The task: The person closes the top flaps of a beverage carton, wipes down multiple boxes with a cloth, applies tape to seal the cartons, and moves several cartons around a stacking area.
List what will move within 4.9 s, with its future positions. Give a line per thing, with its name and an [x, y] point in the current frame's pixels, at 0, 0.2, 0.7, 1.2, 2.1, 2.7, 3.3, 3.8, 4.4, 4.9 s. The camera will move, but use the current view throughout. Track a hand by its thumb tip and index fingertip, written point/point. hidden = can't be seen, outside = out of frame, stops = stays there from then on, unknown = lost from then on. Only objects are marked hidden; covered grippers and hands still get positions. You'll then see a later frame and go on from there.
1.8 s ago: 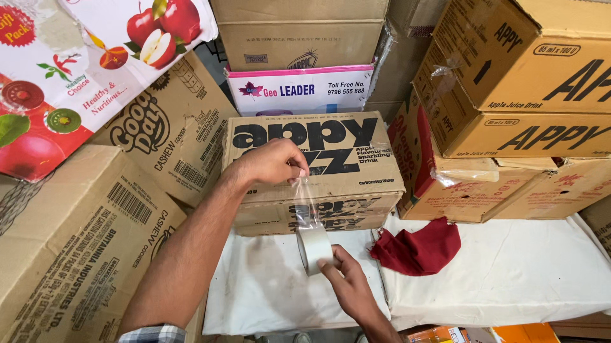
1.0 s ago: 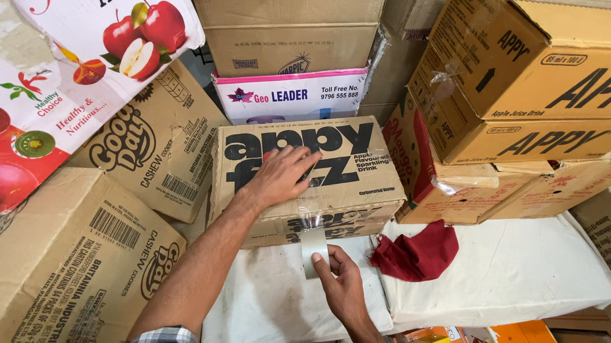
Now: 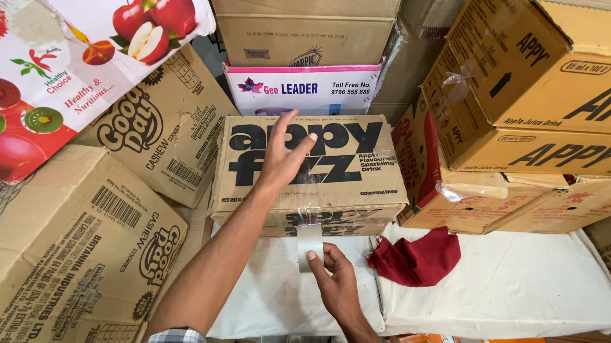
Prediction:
roll of clear tape: [310, 249] [313, 249] [311, 254] [313, 263] [315, 259] [307, 264] [323, 266] [325, 270] [327, 275] [322, 273]
left hand: [313, 138]/[297, 111] [306, 185]/[310, 178] [302, 229]/[306, 227] [304, 237]/[305, 234] [301, 233]/[305, 222] [296, 236]/[295, 232] [317, 248]/[317, 246] [319, 262]/[323, 266] [320, 245]/[323, 241] [289, 233]/[305, 235]
right hand: [311, 253]/[308, 251] [313, 249]/[310, 251] [311, 247]/[310, 255] [305, 234]/[300, 234] [308, 230]/[307, 229] [304, 237]/[301, 234] [315, 229]/[303, 224] [303, 255]/[303, 250] [307, 226]/[305, 227] [311, 245]/[311, 245]

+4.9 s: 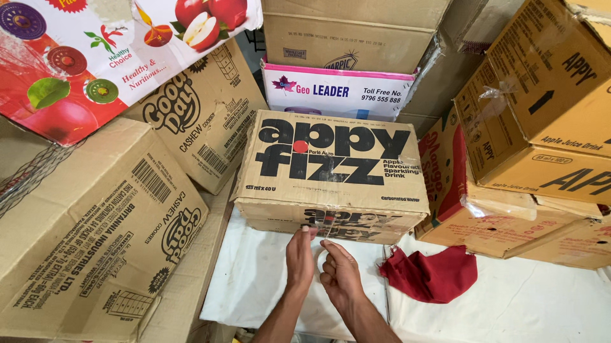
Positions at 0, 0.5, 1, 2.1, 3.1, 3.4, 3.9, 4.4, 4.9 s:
left hand: [304, 228]/[319, 232] [323, 220]/[325, 221] [321, 217]/[322, 222] [300, 231]/[305, 234] [324, 215]/[321, 231] [335, 208]/[335, 209] [282, 166]/[251, 142] [280, 168]/[254, 140] [305, 167]/[304, 153]
right hand: [324, 243]/[324, 243] [329, 240]/[329, 237] [339, 240]/[334, 246] [322, 239]/[309, 228] [331, 147]/[321, 155] [338, 126]/[323, 138] [390, 170]/[406, 145] [392, 180]/[409, 158] [338, 159]/[338, 159]

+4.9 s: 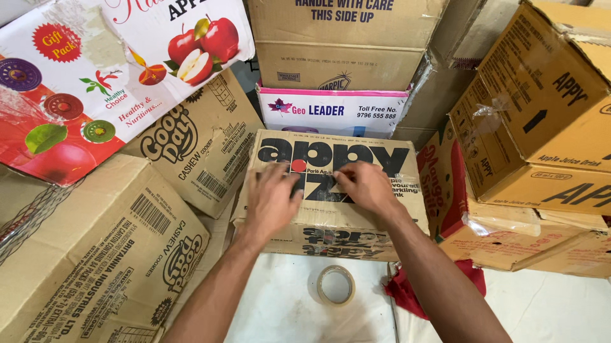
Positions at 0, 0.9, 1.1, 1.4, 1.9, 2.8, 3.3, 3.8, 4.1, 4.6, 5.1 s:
left hand: [301, 190]/[299, 175] [339, 216]/[330, 197] [338, 214]/[330, 197] [339, 216]/[330, 196] [338, 227]/[330, 204] [342, 225]/[326, 191] [339, 241]/[326, 198] [343, 237]/[319, 186] [336, 236]/[330, 203] [302, 215]/[282, 189] [295, 215]/[277, 188]
right hand: [334, 179]/[334, 178] [331, 174]/[336, 176] [332, 172]/[338, 173] [335, 170]/[340, 172] [383, 152]/[380, 153] [338, 190]/[334, 191] [332, 213]/[331, 201] [334, 215]/[330, 198] [333, 218]/[325, 199] [392, 206]/[406, 186] [368, 197]/[382, 172]

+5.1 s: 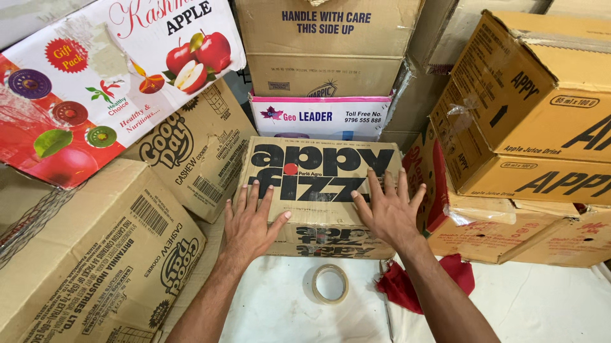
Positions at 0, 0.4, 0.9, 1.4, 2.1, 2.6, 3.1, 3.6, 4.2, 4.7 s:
roll of clear tape: [330, 284] [330, 284] [330, 284] [330, 284] [255, 281] [254, 288] [283, 288] [347, 279] [342, 282] [342, 282]
dark red cloth: [418, 283] [418, 283] [418, 283] [423, 285] [374, 280] [298, 315] outside [393, 340] [272, 310] outside
left hand: [288, 214]/[270, 190] [287, 214]/[271, 190] [254, 222]/[247, 205] [323, 314]/[324, 282] [260, 304]/[256, 298] [260, 310]/[256, 305] [288, 310]/[284, 304] [353, 300]/[346, 295] outside/[271, 338] outside
right hand: [357, 194]/[369, 171] [359, 197]/[364, 178] [385, 217]/[386, 201] [399, 285]/[428, 269] [361, 282]/[365, 268] [310, 297]/[313, 289] outside [374, 338]/[378, 316] [288, 291]/[282, 278] outside

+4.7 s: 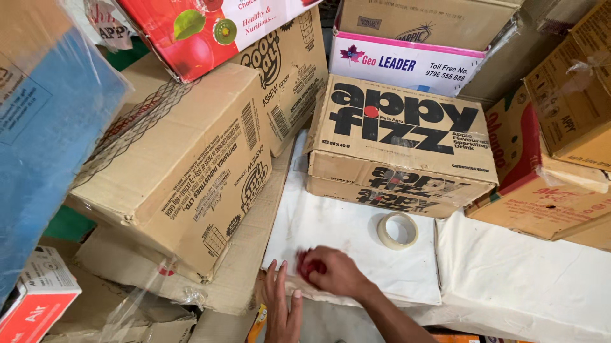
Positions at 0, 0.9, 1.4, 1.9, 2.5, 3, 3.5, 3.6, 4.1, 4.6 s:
dark red cloth: [309, 266] [294, 227] [341, 217] [333, 230] [333, 216] [406, 270] [409, 297] [433, 266] [451, 306] [558, 298]
left hand: [296, 289]/[286, 262] [285, 296]/[276, 268] [295, 297]/[291, 269] [306, 290]/[298, 264] [314, 291]/[307, 263] [334, 289]/[332, 265] [364, 285]/[361, 263] [368, 287]/[365, 266] [390, 292]/[388, 278] [439, 298]/[441, 302]
right hand: [314, 276]/[304, 266] [281, 247]/[278, 224] [326, 231]/[338, 205] [330, 244]/[333, 218] [335, 227]/[328, 207] [419, 282]/[412, 264] [418, 304]/[417, 305] [436, 277]/[435, 264] [464, 308]/[449, 298] [556, 306]/[552, 294]

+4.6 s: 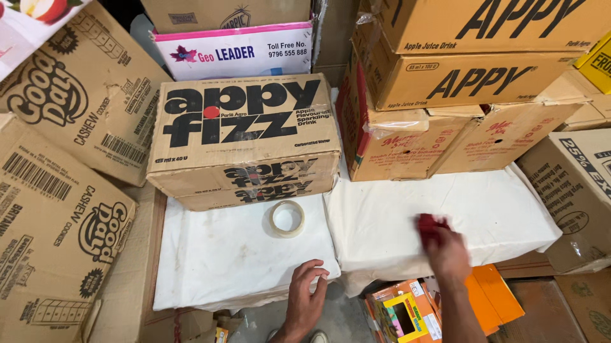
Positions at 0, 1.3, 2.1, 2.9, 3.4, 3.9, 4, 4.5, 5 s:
dark red cloth: [432, 231] [397, 192] [411, 220] [583, 76] [474, 123] [461, 148] [450, 138] [440, 145] [414, 173]
left hand: [324, 275]/[330, 276] [376, 236]/[380, 236] [379, 226]/[370, 211] [392, 160]/[375, 136] [391, 121]/[391, 116] [384, 121]/[383, 113] [383, 120]/[382, 111] [383, 118]/[383, 109] [383, 122]/[382, 116]
right hand: [431, 238]/[429, 228] [398, 203]/[403, 199] [423, 234]/[409, 222] [568, 81]/[593, 70] [469, 131]/[477, 126] [457, 153]/[473, 148] [443, 136]/[456, 132] [437, 160]/[439, 145] [407, 165]/[420, 177]

